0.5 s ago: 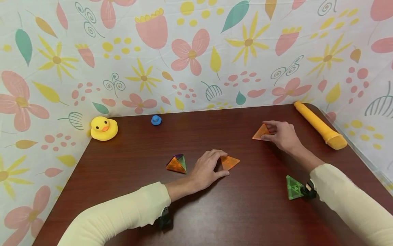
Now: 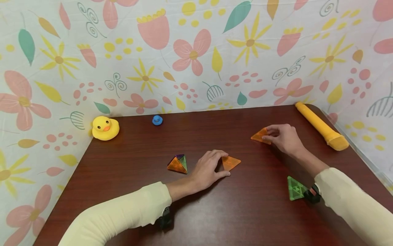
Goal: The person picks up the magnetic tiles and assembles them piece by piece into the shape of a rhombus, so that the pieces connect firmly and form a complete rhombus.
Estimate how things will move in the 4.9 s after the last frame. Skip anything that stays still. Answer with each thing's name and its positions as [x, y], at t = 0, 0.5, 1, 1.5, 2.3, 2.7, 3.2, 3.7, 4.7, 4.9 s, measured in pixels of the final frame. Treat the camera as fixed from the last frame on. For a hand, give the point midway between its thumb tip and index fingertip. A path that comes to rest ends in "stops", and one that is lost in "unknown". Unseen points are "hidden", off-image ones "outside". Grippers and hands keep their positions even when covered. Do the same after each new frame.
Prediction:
orange triangular magnetic tile: [261, 136] [258, 137] [250, 139] [236, 147] [232, 151] stops
right hand: [270, 134] [267, 136] [258, 139] [243, 148] [238, 153] [238, 154] [237, 153] [239, 152] [269, 154] [281, 165]

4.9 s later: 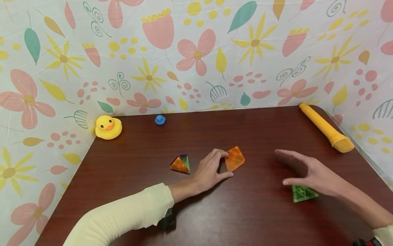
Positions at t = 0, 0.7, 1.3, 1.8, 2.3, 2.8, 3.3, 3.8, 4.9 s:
green triangular magnetic tile: [302, 193] [302, 193] [301, 191] [300, 186] [298, 183] [297, 183] [295, 184] [289, 184] [249, 162]
right hand: [285, 166] [301, 188] [302, 189] [301, 185] [301, 182] [301, 180] [302, 180] [300, 182] [260, 162]

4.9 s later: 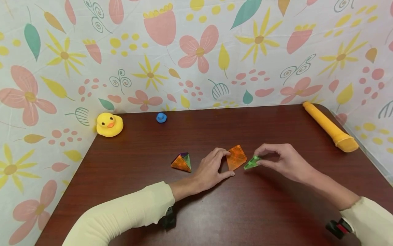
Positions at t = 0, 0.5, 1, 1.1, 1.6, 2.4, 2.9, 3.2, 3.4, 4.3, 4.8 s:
green triangular magnetic tile: [253, 163] [240, 162] stops
right hand: [262, 162] [247, 161] [245, 161] [245, 161] [245, 160] stops

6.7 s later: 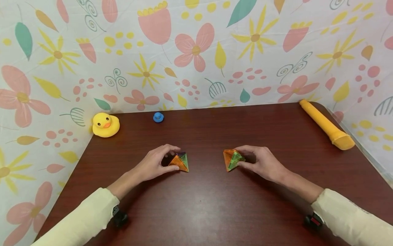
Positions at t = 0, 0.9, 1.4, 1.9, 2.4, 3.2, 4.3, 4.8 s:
orange triangular magnetic tile: [231, 152] [230, 153] [229, 153] [225, 153] [221, 154] [217, 155] stops
orange triangular magnetic tile: [228, 162] [226, 162] [226, 162] [222, 163] [218, 164] [213, 165] stops
green triangular magnetic tile: [235, 161] [233, 161] [232, 161] [228, 162] [225, 162] [220, 163] stops
orange, purple and green tile assembly: [180, 162] [180, 162] [183, 162] [188, 163] [194, 163] [201, 164] stops
left hand: [186, 160] [186, 162] [189, 162] [194, 163] [201, 163] [208, 163] stops

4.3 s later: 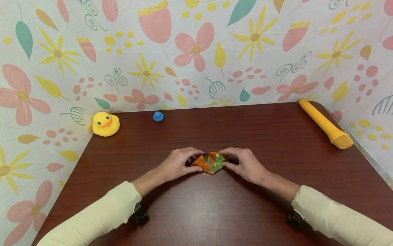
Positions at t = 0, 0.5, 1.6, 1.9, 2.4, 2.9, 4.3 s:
right hand: [226, 160] [229, 160] [232, 160] [232, 159] [231, 160] [222, 161] [215, 162]

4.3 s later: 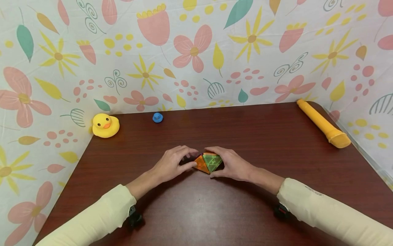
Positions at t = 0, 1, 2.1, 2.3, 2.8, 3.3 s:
right hand: [213, 162] [214, 162] [214, 161] [218, 160] [228, 157] [230, 158]

